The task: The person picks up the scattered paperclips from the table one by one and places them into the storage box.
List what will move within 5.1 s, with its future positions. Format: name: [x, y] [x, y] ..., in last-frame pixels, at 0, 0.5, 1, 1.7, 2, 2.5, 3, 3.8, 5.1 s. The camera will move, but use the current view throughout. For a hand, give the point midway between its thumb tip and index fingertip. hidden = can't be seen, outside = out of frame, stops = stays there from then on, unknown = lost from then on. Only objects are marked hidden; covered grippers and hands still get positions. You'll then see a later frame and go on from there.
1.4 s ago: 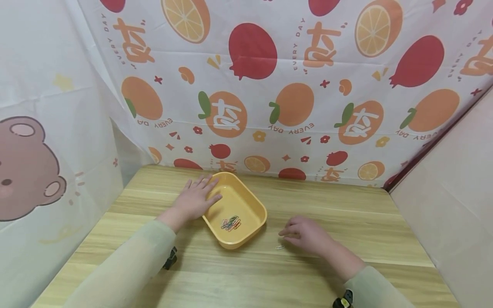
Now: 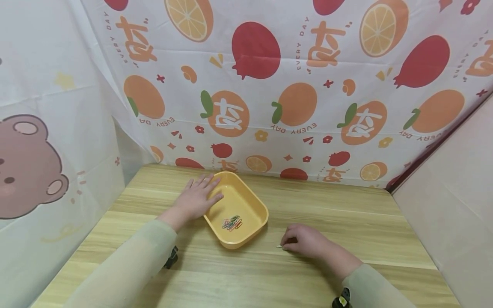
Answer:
white paperclip: [280, 246] [281, 247] [281, 242] [279, 229] [273, 222] [257, 213] [245, 213] hidden hidden
right hand: [269, 249] [268, 249] [270, 243] [269, 231] [264, 223] [246, 215] [233, 215] [219, 218] [217, 213]

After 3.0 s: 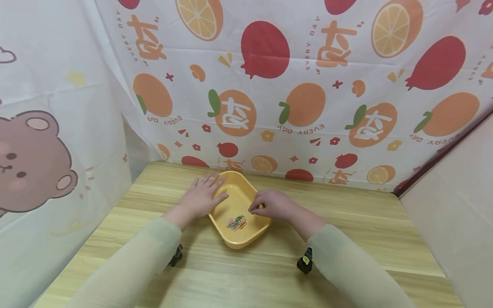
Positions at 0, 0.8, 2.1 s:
right hand: [238, 214] [224, 218] [222, 212]

